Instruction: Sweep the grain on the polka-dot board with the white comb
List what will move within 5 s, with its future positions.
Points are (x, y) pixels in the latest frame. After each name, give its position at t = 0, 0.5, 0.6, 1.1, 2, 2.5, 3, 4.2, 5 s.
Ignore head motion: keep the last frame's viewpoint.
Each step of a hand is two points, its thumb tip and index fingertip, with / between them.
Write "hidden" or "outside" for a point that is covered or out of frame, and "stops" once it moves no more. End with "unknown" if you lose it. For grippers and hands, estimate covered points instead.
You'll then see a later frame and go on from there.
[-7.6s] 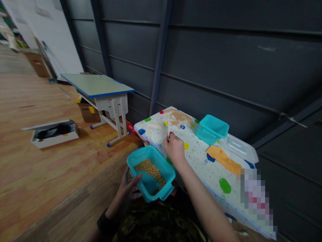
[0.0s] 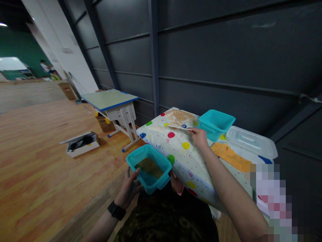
white slotted comb: (180, 128) (177, 131) (178, 129) (181, 129) (192, 161) (196, 142) (175, 164) (188, 137) (181, 145)
teal plastic tub with soybeans: (149, 168) (148, 168) (149, 168) (152, 172) (173, 188) (167, 182) (165, 181) (156, 172) (156, 173)
left hand: (141, 169)/(136, 163) (141, 167)/(137, 163) (141, 168)/(137, 163) (145, 170)/(138, 164) (165, 183)/(154, 174) (160, 178)/(150, 170) (160, 176)/(149, 169) (150, 170)/(141, 164) (149, 170)/(141, 165)
right hand: (188, 131)/(184, 129) (186, 132)/(183, 130) (187, 131)/(184, 129) (191, 134)/(188, 132) (198, 176)/(195, 182) (205, 155)/(204, 160) (188, 180)/(182, 177) (196, 147)/(202, 154) (188, 153)/(188, 158)

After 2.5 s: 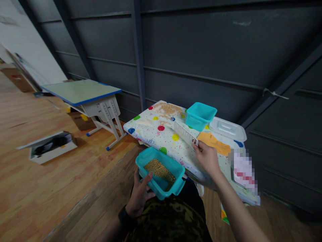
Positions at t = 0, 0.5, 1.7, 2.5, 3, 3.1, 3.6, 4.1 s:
white slotted comb: (185, 132) (168, 155) (177, 129) (172, 136) (166, 133) (166, 129) (168, 126) (167, 125)
teal plastic tub with soybeans: (160, 173) (158, 172) (148, 165) (148, 166) (149, 166) stops
left hand: (153, 170)/(141, 164) (153, 169)/(140, 164) (142, 164)/(131, 159) (141, 164)/(131, 161) stops
right hand: (193, 144)/(192, 148) (181, 167)/(175, 166) (186, 137)/(190, 143) (179, 143)/(179, 148) (173, 132)/(176, 132) (173, 128)/(175, 128) (178, 124)/(177, 123) (179, 123)/(179, 125)

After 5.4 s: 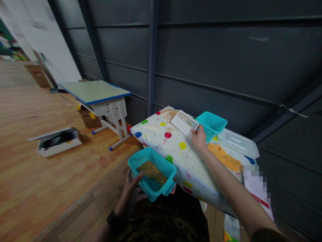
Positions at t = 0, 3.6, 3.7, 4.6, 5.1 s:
white slotted comb: (184, 124) (177, 120) (177, 121) (174, 129) (176, 132)
right hand: (192, 131)/(193, 128) (184, 124)/(185, 112) unknown

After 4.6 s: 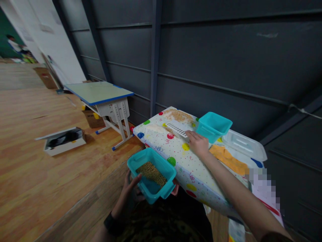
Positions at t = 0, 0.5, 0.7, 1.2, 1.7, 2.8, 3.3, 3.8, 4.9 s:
white slotted comb: (177, 130) (178, 133) (177, 134) (174, 126) (175, 126) (174, 139) (171, 143) (171, 141) (170, 146)
right hand: (190, 139)/(183, 133) (189, 144)/(181, 140) (189, 145)/(181, 141) (184, 132)/(181, 131) (183, 130)/(182, 131) (190, 145)/(182, 141) (188, 152)/(179, 147) (188, 151)/(179, 146) (187, 154)/(179, 150)

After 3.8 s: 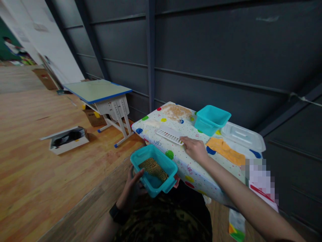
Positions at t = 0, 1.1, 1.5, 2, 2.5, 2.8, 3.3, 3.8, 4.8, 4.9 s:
white slotted comb: (170, 136) (169, 140) (173, 135) (173, 137) (170, 140) (173, 137) (171, 144) (176, 133) (174, 138) (175, 138)
right hand: (187, 144)/(178, 141) (186, 147)/(177, 144) (187, 142)/(182, 142) (186, 144)/(181, 144) (184, 148)/(180, 147) (185, 147)/(181, 149) (184, 148)/(183, 151) (187, 142)/(185, 144) (186, 145)/(185, 148) (187, 143)/(186, 147)

